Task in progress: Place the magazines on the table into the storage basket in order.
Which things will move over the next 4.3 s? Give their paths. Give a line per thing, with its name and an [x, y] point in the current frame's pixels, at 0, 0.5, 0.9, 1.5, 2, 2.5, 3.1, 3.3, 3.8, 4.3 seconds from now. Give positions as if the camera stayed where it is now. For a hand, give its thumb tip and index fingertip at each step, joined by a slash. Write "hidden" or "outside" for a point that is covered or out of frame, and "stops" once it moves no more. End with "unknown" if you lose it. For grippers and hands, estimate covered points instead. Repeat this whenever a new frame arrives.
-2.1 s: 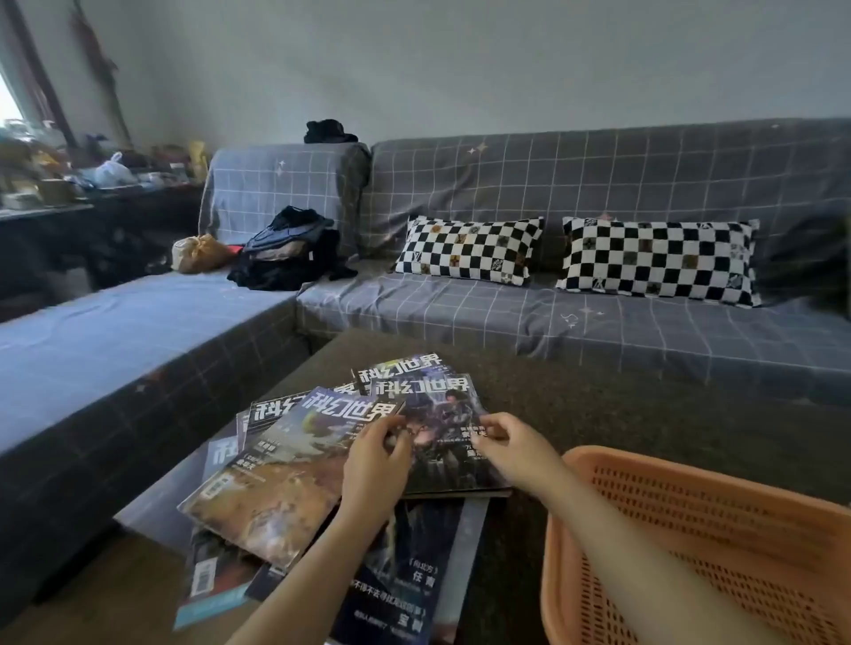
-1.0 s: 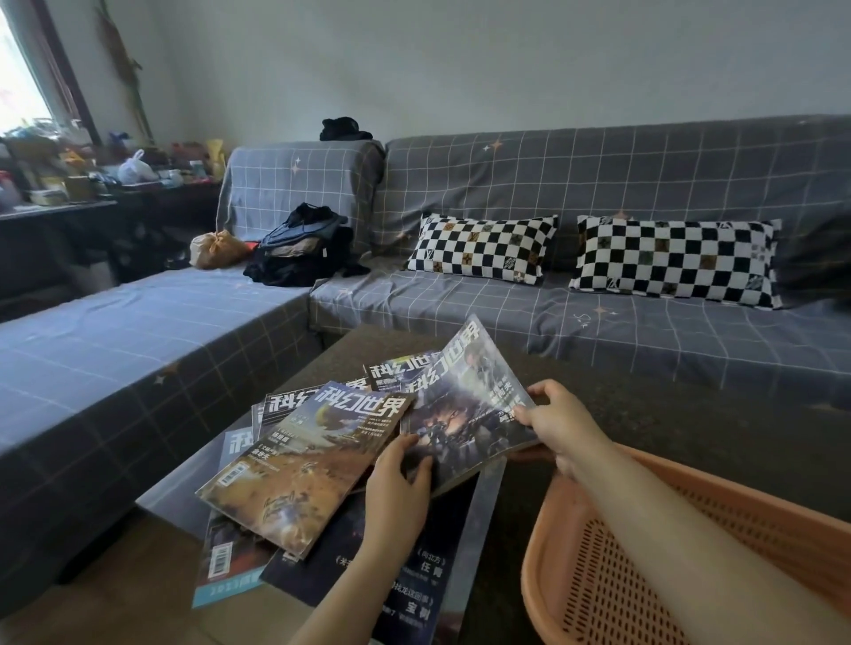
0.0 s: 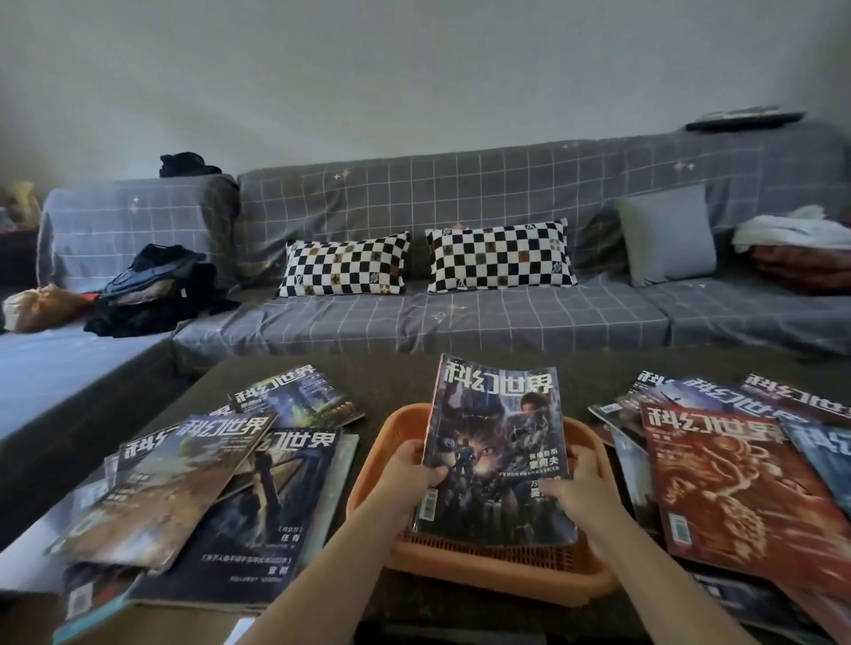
magazine with dark purple armored-figure cover: [495, 450] [478, 450] [477, 451] [479, 444] stops
magazine with orange desert cover: [170, 485] [170, 485] [170, 485] [170, 485] [170, 485] [181, 483] [191, 512] [200, 500] [336, 402] [474, 414]
left hand: [446, 469]/[436, 447] [428, 469]/[425, 458] [429, 474]/[421, 471] [375, 418]/[360, 396] [212, 473]/[215, 464] [173, 491]/[126, 489] [132, 549]/[122, 551] [119, 543]/[115, 542] [252, 448]/[251, 434] [409, 436]/[406, 417]
right hand: [533, 483]/[561, 442] [517, 453]/[527, 449] [519, 462]/[528, 461] [439, 423]/[448, 400] [253, 474]/[257, 461] [205, 503]/[224, 495] [241, 530]/[251, 509] [263, 525]/[273, 500] [384, 446]/[408, 396] [509, 441]/[531, 404]

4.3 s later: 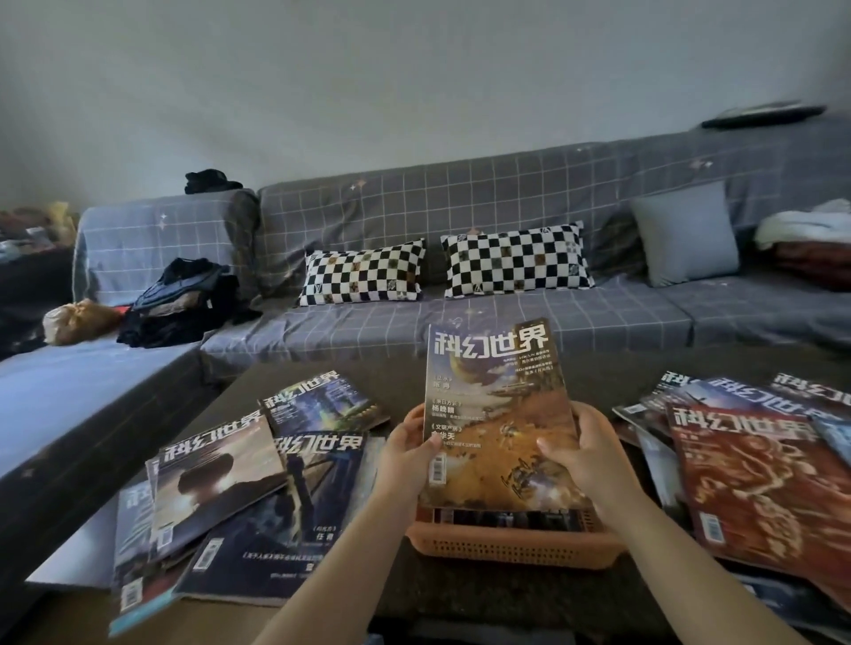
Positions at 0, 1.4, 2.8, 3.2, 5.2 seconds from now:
magazine with orange desert cover: [500, 415] [510, 450] [489, 442] [489, 442] hidden
magazine with beige backlit silhouette cover: [213, 479] [213, 479] [212, 472] [214, 492] [511, 442]
left hand: [438, 437]/[434, 419] [457, 472]/[462, 480] [195, 509]/[187, 518] [181, 536]/[162, 528] [460, 472]/[453, 449]
right hand: [537, 440]/[557, 405] [551, 471]/[553, 475] [271, 476]/[281, 462] [294, 482]/[296, 481] unknown

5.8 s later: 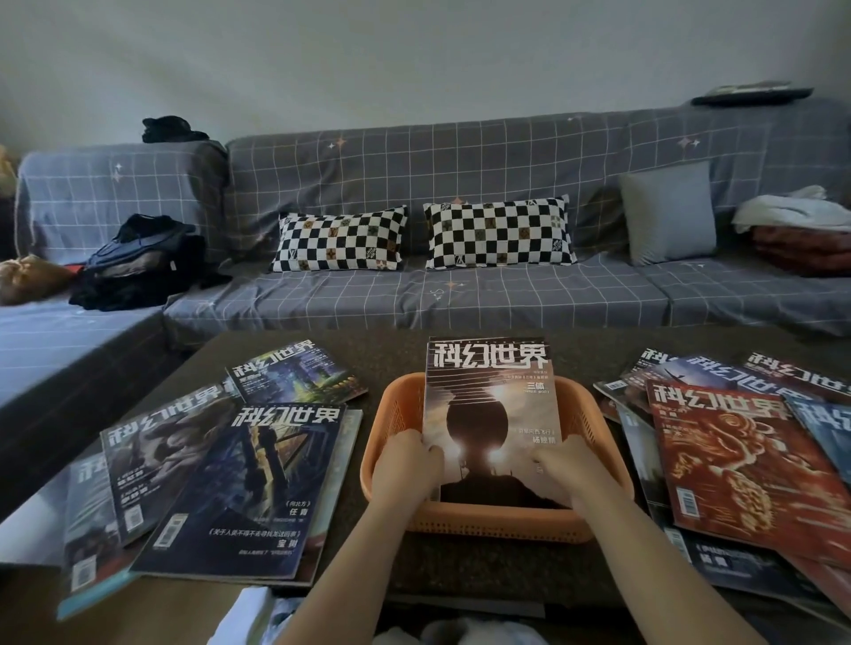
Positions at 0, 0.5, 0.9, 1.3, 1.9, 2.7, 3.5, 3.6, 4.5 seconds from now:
magazine with navy and gold cover: [253, 485] [253, 485] [253, 485] [253, 485] [250, 507] [368, 410] [494, 418] stops
left hand: [430, 447]/[437, 457] [429, 444]/[438, 458] [371, 419]/[364, 394] [240, 459]/[240, 446] [201, 494]/[192, 498] [291, 403]/[293, 396] [441, 399]/[436, 395] [438, 400]/[431, 394] [435, 411]/[436, 416]
right hand: [528, 448]/[549, 447] [535, 448]/[548, 450] [446, 414]/[456, 393] [284, 458]/[286, 445] [289, 497]/[304, 482] [434, 386]/[432, 380] [539, 405]/[546, 385] [539, 410]/[549, 384] [541, 419]/[539, 415]

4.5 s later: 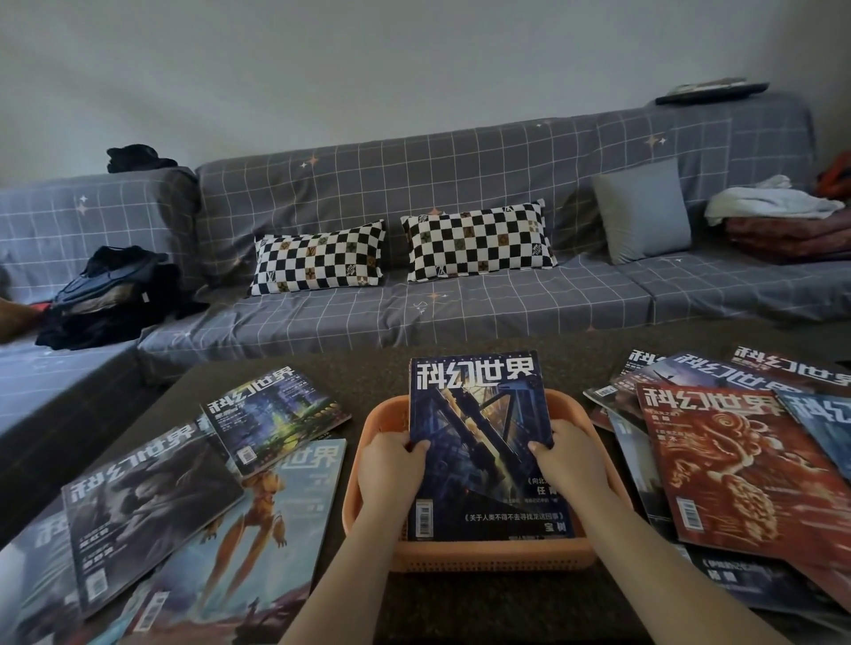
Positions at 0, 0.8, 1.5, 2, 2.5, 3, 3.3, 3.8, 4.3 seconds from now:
magazine with gray-brown statue cover: [146, 505] [146, 505] [146, 505] [160, 501] [178, 554] [187, 538] [279, 465] [465, 420] [486, 435]
left hand: [420, 436]/[422, 442] [391, 423]/[372, 403] [151, 525]/[166, 505] [112, 553]/[94, 553] [106, 602]/[100, 604] [71, 632]/[73, 619] [179, 535]/[181, 526] [390, 443]/[391, 420] [424, 442]/[419, 424]
right hand: [531, 436]/[529, 431] [481, 425]/[500, 397] [232, 492]/[244, 469] [215, 506]/[241, 474] [233, 559]/[260, 555] [238, 540]/[256, 514] [335, 456]/[338, 432] [519, 419]/[518, 402] [531, 432]/[538, 412]

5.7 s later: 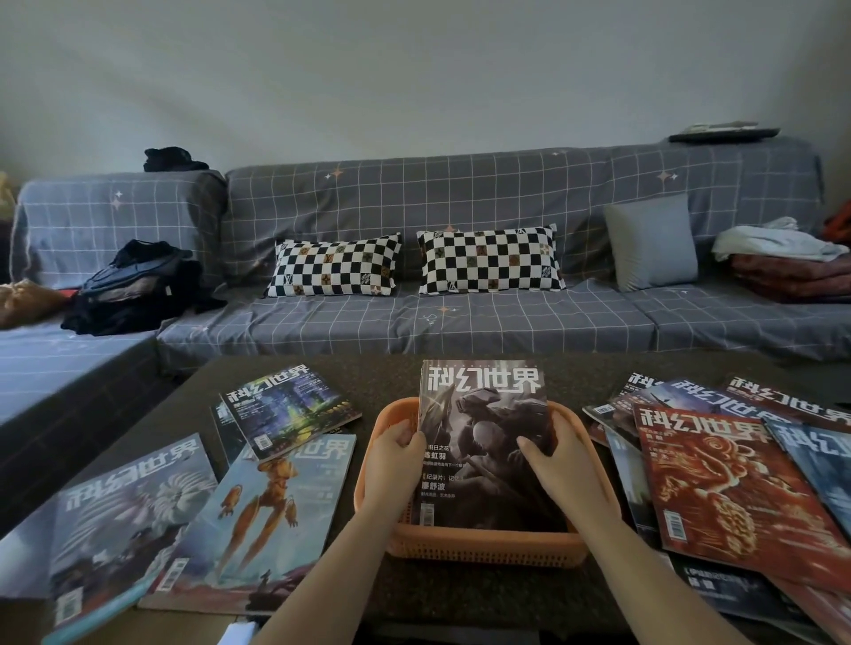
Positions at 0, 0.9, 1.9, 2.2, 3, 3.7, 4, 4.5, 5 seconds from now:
magazine with gray-brown statue cover: [485, 446] [484, 426] [484, 426] [484, 426] hidden hidden hidden hidden hidden
magazine with purple-green forest cover: [287, 408] [289, 402] [258, 372] [321, 361] [494, 431] [491, 442] stops
left hand: [421, 429]/[432, 427] [276, 407]/[269, 404] [217, 398]/[214, 395] [261, 377]/[258, 356] [436, 421]/[436, 412] [418, 424]/[428, 443] [430, 426]/[438, 431] [443, 434]/[430, 421] [378, 435]/[376, 422]
right hand: [518, 437]/[538, 407] [325, 390]/[339, 380] [322, 377]/[325, 371] [374, 346]/[379, 332] [529, 416]/[535, 403] [529, 444]/[533, 431] [529, 433]/[530, 425] [527, 431]/[532, 423] [473, 425]/[486, 396]

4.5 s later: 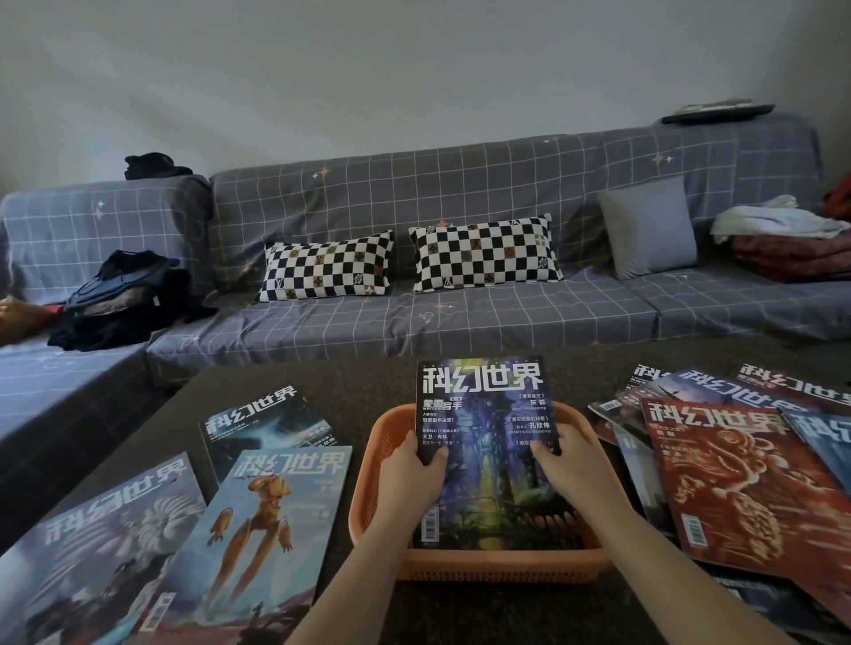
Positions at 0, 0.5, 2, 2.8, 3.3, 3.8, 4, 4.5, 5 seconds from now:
magazine with light blue orange-robot cover: [255, 535] [255, 535] [209, 568] [372, 454] [494, 432] [494, 446] [493, 451] [490, 449] [482, 452]
left hand: [442, 444]/[428, 430] [371, 449]/[369, 435] [138, 597]/[143, 584] [306, 468]/[308, 453] [445, 432]/[440, 420] [430, 437]/[420, 419] [419, 438]/[417, 427] [422, 438]/[432, 457] [378, 445]/[362, 421]
right hand: [531, 436]/[536, 426] [472, 436]/[485, 403] [265, 580]/[301, 523] [432, 443]/[448, 415] [537, 429]/[547, 404] [536, 447]/[550, 414] [530, 444]/[546, 417] [531, 444]/[533, 426] [476, 433]/[490, 402]

